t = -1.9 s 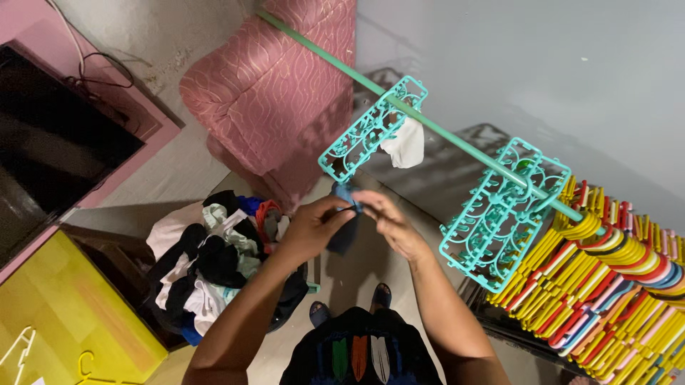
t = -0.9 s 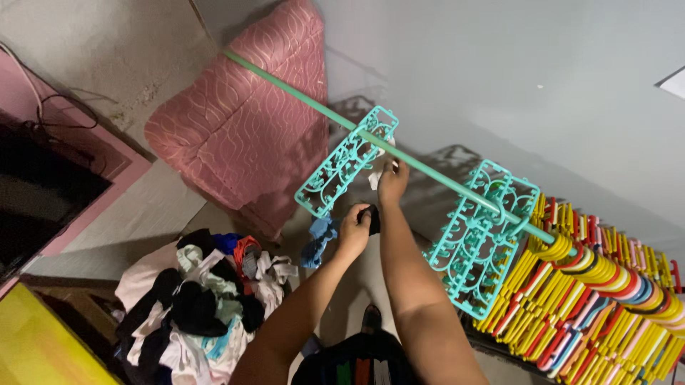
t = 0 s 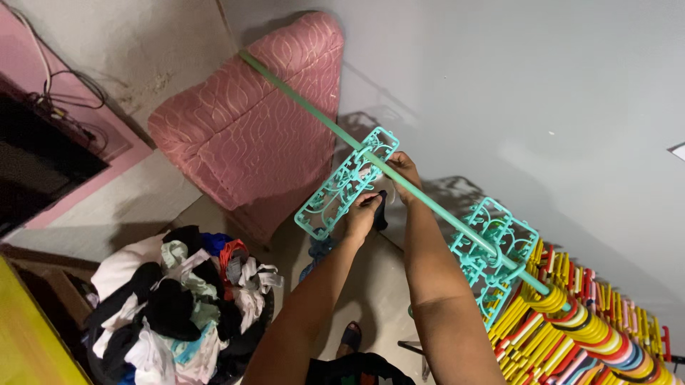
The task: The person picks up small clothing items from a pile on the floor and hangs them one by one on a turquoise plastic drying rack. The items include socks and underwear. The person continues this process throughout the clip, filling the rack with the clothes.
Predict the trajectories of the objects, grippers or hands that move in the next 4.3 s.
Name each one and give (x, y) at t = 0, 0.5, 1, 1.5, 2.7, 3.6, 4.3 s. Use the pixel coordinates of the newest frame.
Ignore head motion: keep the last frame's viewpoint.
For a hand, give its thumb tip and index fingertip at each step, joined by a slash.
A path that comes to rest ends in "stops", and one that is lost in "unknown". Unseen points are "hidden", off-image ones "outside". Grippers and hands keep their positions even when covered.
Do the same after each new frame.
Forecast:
turquoise clip drying rack: (347, 183) (346, 180) (347, 183) (347, 180) (309, 210) stops
black sock: (380, 212) (384, 198) (387, 193) (371, 196) (371, 196) (371, 196) hidden
black sock with white logo: (171, 310) (171, 310) (171, 310) (171, 310) (153, 319) (163, 282) (213, 276)
left hand: (380, 198)/(379, 196) (379, 183)/(374, 179) (381, 178)/(370, 174) (383, 220)/(383, 211) (121, 299)/(122, 290) (108, 276)/(114, 273) (174, 282)/(172, 272)
right hand: (385, 160)/(384, 158) (386, 162)/(384, 162) (384, 167)/(384, 161) (397, 165)/(400, 152) (212, 276)/(204, 266) (172, 305)/(169, 298) (195, 291)/(193, 283)

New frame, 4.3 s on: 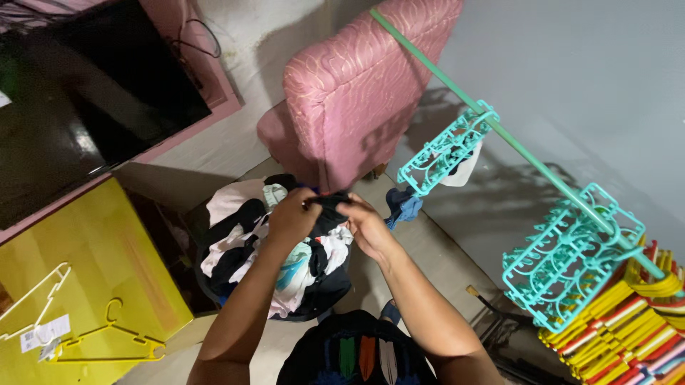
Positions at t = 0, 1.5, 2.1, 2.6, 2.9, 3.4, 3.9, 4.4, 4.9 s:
black sock with white logo: (330, 211) (351, 206) (355, 199) (327, 189) (325, 191) (349, 209) (431, 259) (458, 249) (439, 224)
left hand: (315, 204)/(313, 196) (337, 202)/(344, 202) (328, 188)/(338, 190) (286, 161)/(289, 167) (275, 163)/(282, 167) (342, 190)/(342, 194) (431, 246)/(437, 242) (463, 231)/(462, 220) (446, 220)/(443, 201)
right hand: (343, 210)/(339, 203) (359, 210)/(354, 198) (364, 200)/(350, 193) (368, 191)/(370, 191) (383, 194)/(371, 203) (381, 216)/(377, 212) (453, 226)/(454, 225) (472, 153)/(482, 134) (464, 152)/(465, 136)

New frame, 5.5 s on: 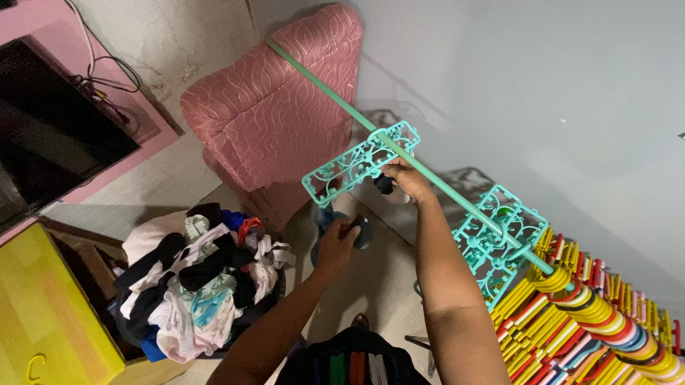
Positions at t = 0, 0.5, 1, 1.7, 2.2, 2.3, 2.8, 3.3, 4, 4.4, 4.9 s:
turquoise clip drying rack: (361, 164) (363, 158) (360, 162) (360, 171) (355, 168) (357, 170) (360, 168) (343, 173) stops
black sock with white logo: (360, 232) (385, 216) (379, 206) (377, 204) (387, 195) (391, 197) (374, 191) stops
black sock with white logo: (207, 269) (207, 269) (207, 269) (207, 269) (207, 269) (207, 269) (207, 269) (207, 269) (216, 264) (226, 248) (261, 255)
left hand: (358, 228)/(353, 222) (381, 201)/(379, 199) (379, 193)/(379, 191) (378, 186)/(374, 186) (382, 181)/(383, 182) (381, 179)/(379, 177) (385, 207)/(380, 196) (279, 235)/(284, 231) (190, 270)/(186, 266) (194, 241)/(200, 245) (236, 267)/(238, 252)
right hand: (385, 169)/(386, 168) (392, 167)/(392, 164) (393, 161)/(393, 157) (392, 164)/(388, 163) (390, 166)/(392, 173) (389, 164)/(388, 167) (394, 170)/(392, 172) (385, 194)/(393, 192) (253, 265)/(241, 243) (236, 255)/(235, 248) (260, 242)/(262, 234)

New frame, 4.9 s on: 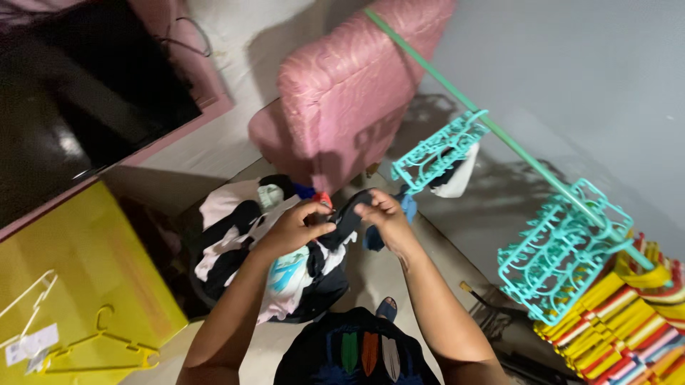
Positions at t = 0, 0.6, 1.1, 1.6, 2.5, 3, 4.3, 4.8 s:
turquoise clip drying rack: (440, 151) (440, 151) (440, 151) (459, 132) (464, 132) (462, 130) (446, 137) (445, 137)
black sock with white logo: (347, 219) (397, 231) (437, 219) (450, 198) (450, 185) (450, 191) (447, 178) (442, 177)
left hand: (331, 227)/(330, 215) (392, 226)/(391, 214) (446, 199)/(444, 201) (462, 183)/(457, 185) (457, 164)/(452, 165) (460, 156)/(453, 155) (463, 146)/(457, 142) (459, 146)/(454, 143)
right hand: (355, 205)/(357, 198) (407, 211)/(409, 211) (461, 153)/(462, 143) (461, 146)/(462, 138) (468, 140)/(459, 139) (469, 137)/(462, 136) (465, 146)/(460, 144) (468, 145)/(462, 142)

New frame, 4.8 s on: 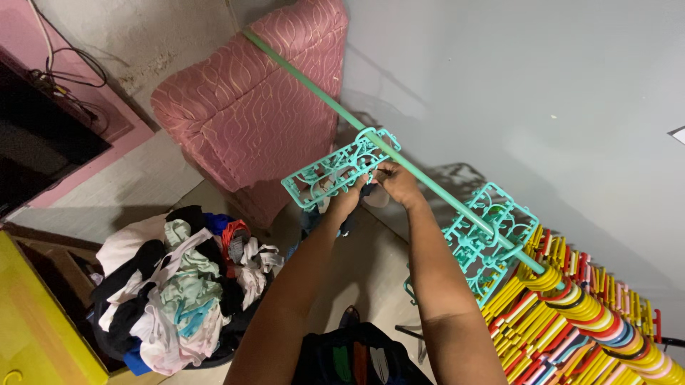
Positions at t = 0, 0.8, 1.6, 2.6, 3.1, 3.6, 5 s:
turquoise clip drying rack: (340, 170) (341, 169) (349, 167) (344, 166) (315, 185) stops
left hand: (365, 175)/(363, 171) (365, 175)/(360, 170) (364, 191)/(361, 188) (360, 195)/(354, 185) (245, 235)/(247, 230) (140, 274)/(138, 266) (141, 299)/(123, 267)
right hand: (374, 173)/(370, 170) (374, 173)/(371, 170) (373, 170)/(374, 164) (370, 175)/(372, 170) (373, 181)/(377, 187) (239, 265)/(232, 254) (180, 264)/(173, 257)

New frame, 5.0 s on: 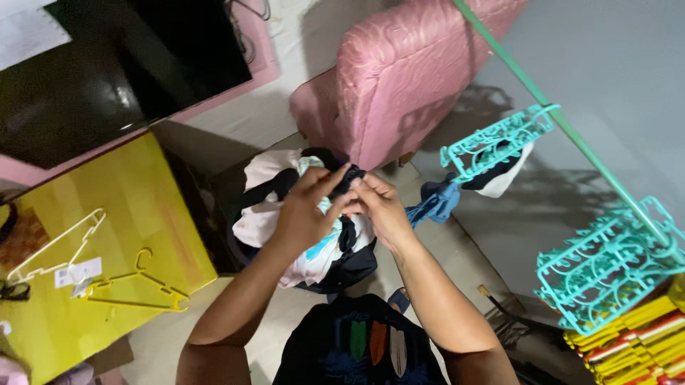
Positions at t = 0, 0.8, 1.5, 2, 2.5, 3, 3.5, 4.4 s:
dark ankle sock: (347, 180) (410, 192) (394, 199) (398, 203) (402, 205) (400, 207) (395, 208) (396, 198)
left hand: (344, 199)/(343, 167) (403, 212)/(396, 198) (380, 175)/(386, 177) (389, 193)/(388, 187) (398, 204)/(394, 195) (397, 207)/(403, 200) (383, 199)/(386, 199) (392, 180)/(397, 178)
right hand: (356, 182)/(345, 175) (402, 198)/(415, 200) (421, 205)/(417, 193) (407, 206)/(408, 191) (408, 205)/(407, 197) (413, 211)/(419, 202) (406, 214)/(406, 209) (406, 210)/(403, 200)

